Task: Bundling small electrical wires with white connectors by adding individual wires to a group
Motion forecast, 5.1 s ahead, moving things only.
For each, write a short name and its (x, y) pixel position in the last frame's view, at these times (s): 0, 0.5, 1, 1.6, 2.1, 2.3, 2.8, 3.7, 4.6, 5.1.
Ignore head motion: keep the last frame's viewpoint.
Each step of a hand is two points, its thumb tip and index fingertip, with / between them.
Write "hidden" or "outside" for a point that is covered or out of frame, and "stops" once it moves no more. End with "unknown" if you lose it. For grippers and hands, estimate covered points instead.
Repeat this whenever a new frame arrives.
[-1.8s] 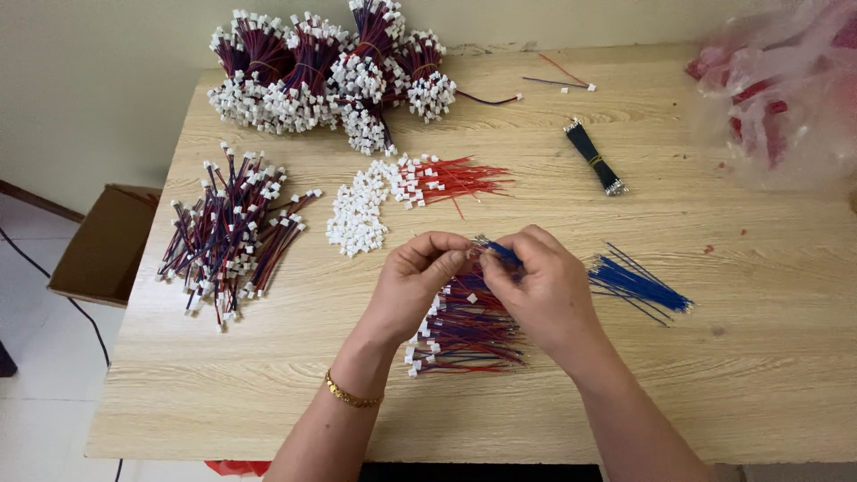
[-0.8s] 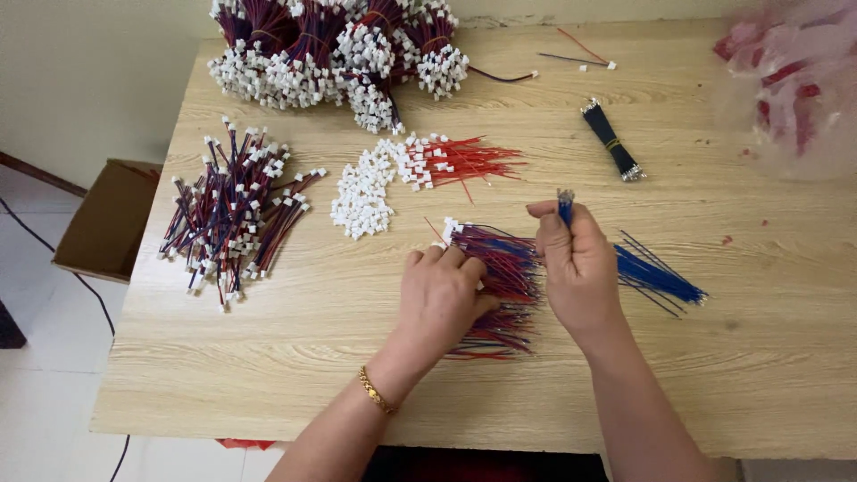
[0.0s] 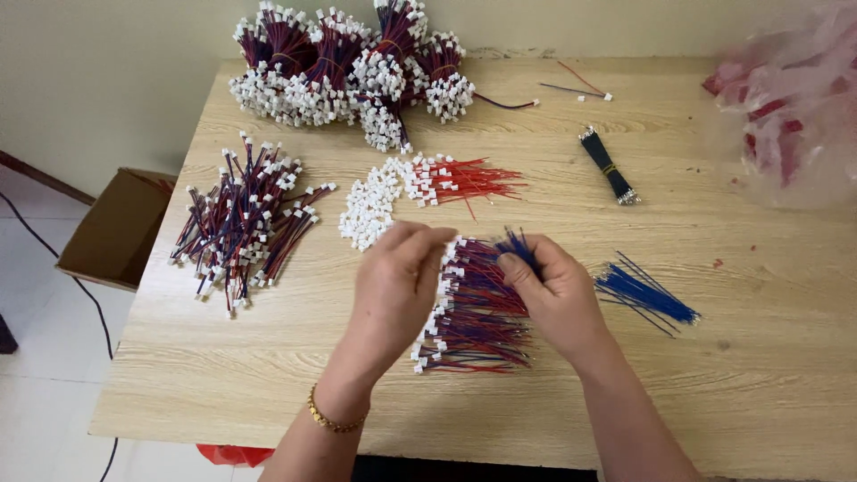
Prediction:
bunch of blue wires: (522, 252) (515, 259) (521, 259) (520, 257) (512, 260) (513, 259) (503, 263) (567, 215) (497, 254) (498, 251)
red wire with white connector: (463, 238) (517, 231) (518, 232) (484, 249) (479, 259) (481, 261) (481, 261) hidden hidden hidden
red wire with white connector: hidden hidden hidden hidden hidden hidden hidden hidden (402, 172) (473, 245)
left hand: (436, 244)/(455, 238) (475, 257)/(478, 251) (472, 251)/(477, 254) (471, 257)/(476, 245) (466, 257)/(475, 248) (471, 261)/(478, 251) (479, 265)/(484, 254) (416, 174)/(415, 168) (396, 188)/(399, 178) (462, 244)/(468, 236)
right hand: (506, 255)/(499, 253) (503, 256)/(489, 268) (494, 264)/(494, 257) (506, 252)/(504, 257) (495, 262)/(496, 264) (498, 261)/(501, 261) (489, 266)/(490, 266) (560, 220)/(544, 228) (493, 266)/(495, 265) (492, 252)/(482, 260)

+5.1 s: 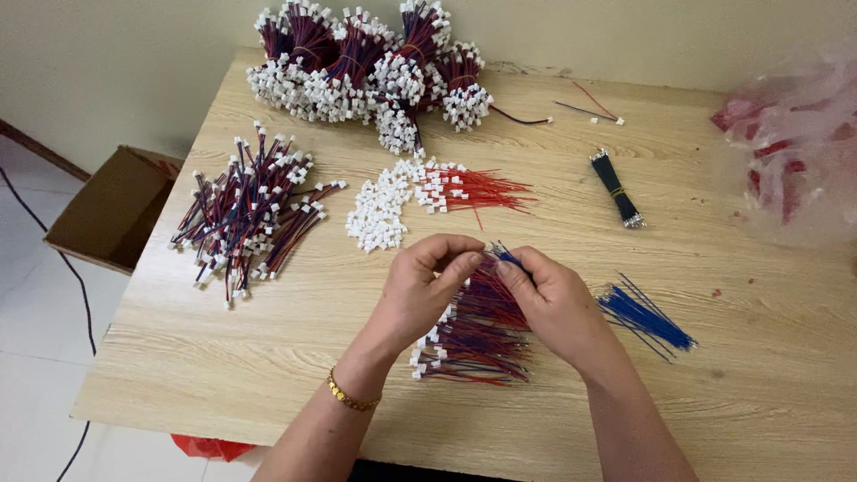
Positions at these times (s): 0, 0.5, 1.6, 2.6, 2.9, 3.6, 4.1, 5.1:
bunch of blue wires: (512, 261) (524, 268) (516, 262) (578, 222) (560, 227) (546, 260) (532, 267) (540, 247)
left hand: (477, 252)/(482, 244) (480, 259)/(484, 256) (477, 258)/(485, 252) (422, 171)/(422, 169) (424, 174)/(423, 171) (480, 256)/(482, 242) (476, 264)/(479, 252) (479, 262)/(482, 252)
right hand: (506, 262)/(494, 269) (501, 267)/(498, 266) (502, 265)/(510, 264) (575, 228)/(557, 234) (559, 230)/(546, 239) (521, 260)/(524, 256) (510, 275)/(513, 270) (530, 247)/(512, 260)

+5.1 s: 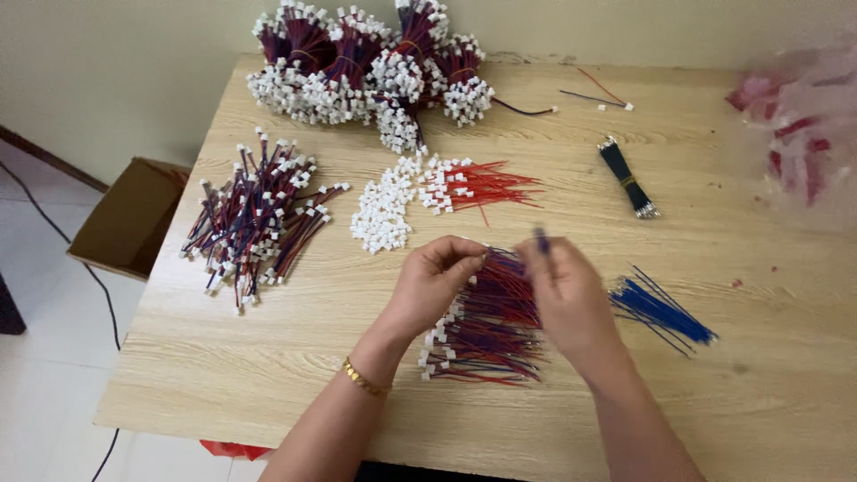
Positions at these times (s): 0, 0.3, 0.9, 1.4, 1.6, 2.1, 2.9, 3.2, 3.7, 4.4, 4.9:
bunch of blue wires: (542, 244) (606, 226) (555, 230) (538, 261) (537, 268) (554, 267) (533, 267) (525, 249) (581, 218) (544, 256) (533, 270)
red wire with white connector: hidden hidden (434, 164) (513, 248) (514, 258) (510, 259) (506, 262) (496, 251) hidden hidden hidden
red wire with white connector: hidden hidden hidden hidden hidden hidden hidden hidden hidden (474, 225) (495, 263)
left hand: (482, 261)/(484, 250) (441, 212)/(444, 201) (419, 181)/(419, 173) (501, 250)/(507, 240) (509, 259)/(514, 252) (494, 257)/(501, 247) (496, 259)/(504, 249) (490, 257)/(495, 248) (432, 179)/(427, 174) (462, 235)/(468, 226) (480, 263)/(488, 251)
right hand: (531, 244)/(515, 257) (590, 223)/(565, 231) (555, 236)/(548, 239) (526, 260)/(521, 268) (526, 268)/(523, 273) (526, 264)/(532, 267) (513, 268)/(520, 270) (516, 253)/(511, 270) (577, 225)/(560, 227) (523, 260)/(521, 257) (514, 273)/(519, 271)

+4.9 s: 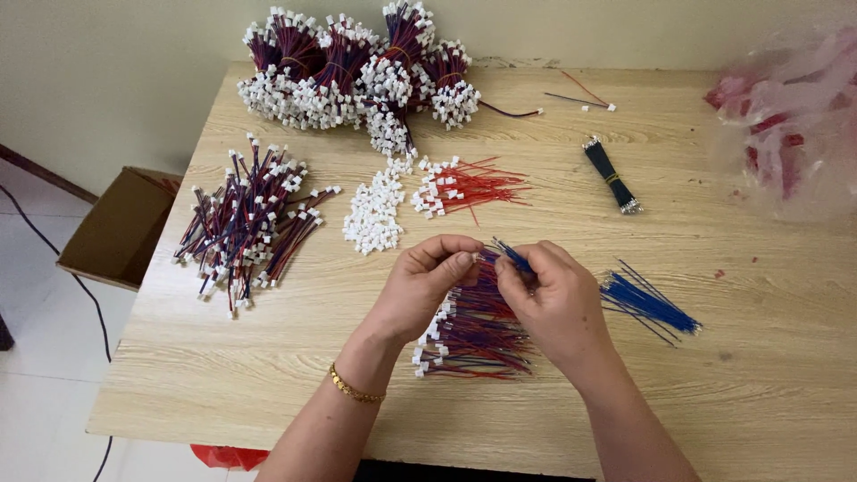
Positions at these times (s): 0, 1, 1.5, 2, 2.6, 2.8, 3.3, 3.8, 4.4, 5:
bunch of blue wires: (518, 261) (512, 261) (502, 251) (496, 243) (543, 219) (525, 223) (515, 244) (522, 256) (525, 262) (515, 259)
red wire with white connector: hidden hidden hidden hidden hidden (454, 184) (488, 232) (536, 238) (536, 242) (484, 248)
left hand: (468, 257)/(476, 246) (479, 257)/(486, 248) (470, 249)/(475, 242) (470, 256)/(474, 251) (440, 197)/(435, 188) (441, 190)/(438, 186) (471, 229)/(477, 229) (480, 247)/(486, 244) (483, 251)/(488, 250) (467, 242)/(477, 251)
right hand: (501, 264)/(505, 262) (496, 264)/(498, 263) (482, 256)/(486, 257) (487, 244)/(491, 258) (540, 224)/(527, 232) (527, 224)/(517, 230) (504, 244)/(496, 246) (505, 256)/(499, 254) (498, 257)/(498, 256) (502, 261)/(505, 258)

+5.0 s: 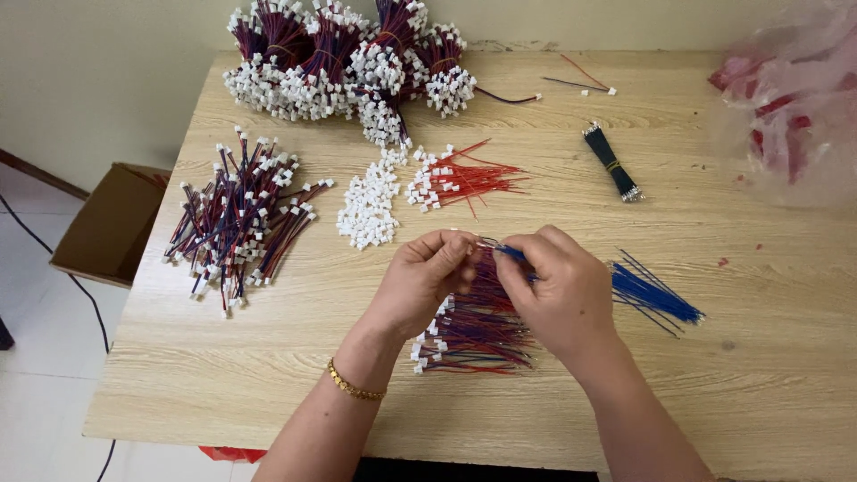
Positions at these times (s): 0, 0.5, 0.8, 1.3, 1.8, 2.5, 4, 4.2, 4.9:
bunch of blue wires: (514, 254) (511, 255) (513, 260) (509, 261) (570, 224) (518, 176) (501, 165) (505, 185) (499, 198)
red wire with white connector: (482, 242) (483, 247) (484, 251) (483, 251) (472, 262) hidden hidden hidden hidden
red wire with white connector: hidden hidden hidden hidden hidden (449, 152) (461, 170) (470, 191) (470, 193)
left hand: (464, 236)/(475, 245) (466, 240)/(477, 248) (472, 242)/(484, 246) (478, 248)/(486, 251) (458, 260)/(461, 257) (432, 174)/(426, 171) (443, 182)/(452, 171) (449, 195)/(459, 185) (457, 203)/(464, 190)
right hand: (501, 256)/(504, 253) (498, 256)/(499, 260) (497, 260)/(499, 261) (492, 258)/(496, 262) (555, 214)/(533, 227) (523, 179)/(513, 187) (471, 173)/(472, 166) (478, 193)/(480, 184) (475, 202)/(484, 200)

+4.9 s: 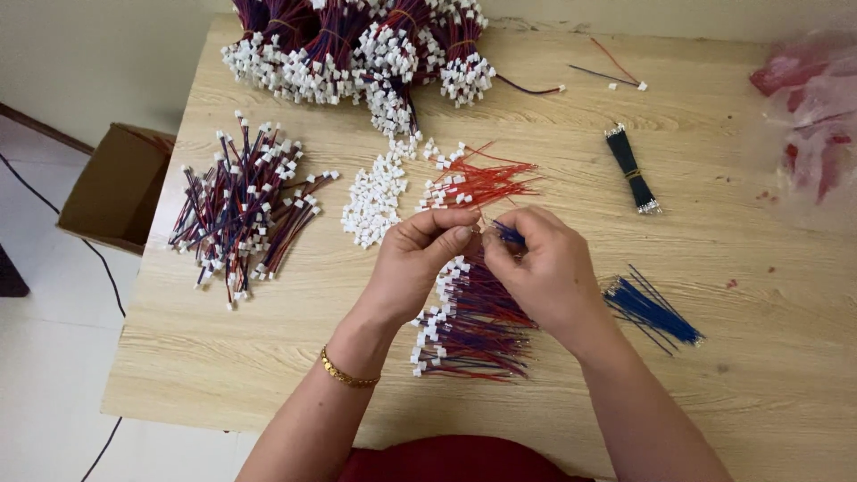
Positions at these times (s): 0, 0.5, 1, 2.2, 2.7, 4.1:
bunch of blue wires: (510, 236) (501, 253) (536, 209) (519, 245) (532, 246) (520, 247)
red wire with white connector: (481, 224) (477, 250) hidden hidden hidden hidden
red wire with white connector: hidden hidden (443, 171) (496, 237) (490, 239) (485, 237)
left hand: (466, 231)/(474, 216) (472, 254)/(479, 243) (433, 182)/(430, 179) (490, 240)/(495, 237) (478, 239)/(484, 232) (468, 240)/(477, 232)
right hand: (485, 238)/(494, 237) (484, 254)/(486, 251) (541, 212)/(526, 215) (507, 236)/(500, 248) (501, 243)/(505, 243) (498, 249)/(505, 244)

